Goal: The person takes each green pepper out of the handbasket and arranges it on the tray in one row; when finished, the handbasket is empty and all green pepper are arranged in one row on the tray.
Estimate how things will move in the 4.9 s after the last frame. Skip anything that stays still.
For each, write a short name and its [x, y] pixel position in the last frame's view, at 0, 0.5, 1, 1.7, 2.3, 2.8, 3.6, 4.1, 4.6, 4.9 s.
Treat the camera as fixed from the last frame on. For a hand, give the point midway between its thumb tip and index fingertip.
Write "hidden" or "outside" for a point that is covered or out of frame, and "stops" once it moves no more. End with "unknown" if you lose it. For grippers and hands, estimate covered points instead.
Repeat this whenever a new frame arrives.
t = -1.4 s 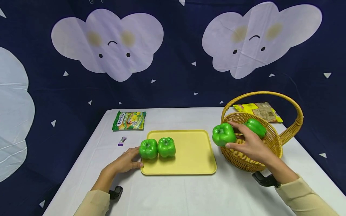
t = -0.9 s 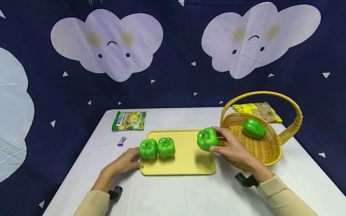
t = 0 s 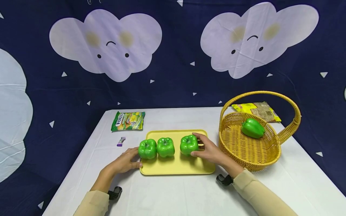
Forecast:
right hand: [192, 143] [190, 145] [188, 145] [194, 144] [223, 124] [238, 115] [246, 116] [248, 120] [246, 123] [246, 124]

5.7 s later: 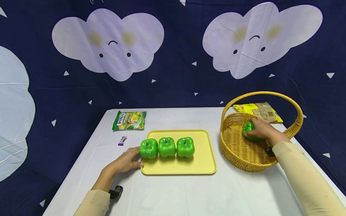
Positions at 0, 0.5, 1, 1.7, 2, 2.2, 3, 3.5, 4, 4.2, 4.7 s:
green bell pepper: [252, 131] [252, 131] [250, 127] [242, 127] [233, 130] [226, 135] [208, 143] [205, 146] stops
right hand: [248, 128] [248, 128] [247, 122] [243, 122] [234, 126] [227, 130] [209, 141] [207, 143] stops

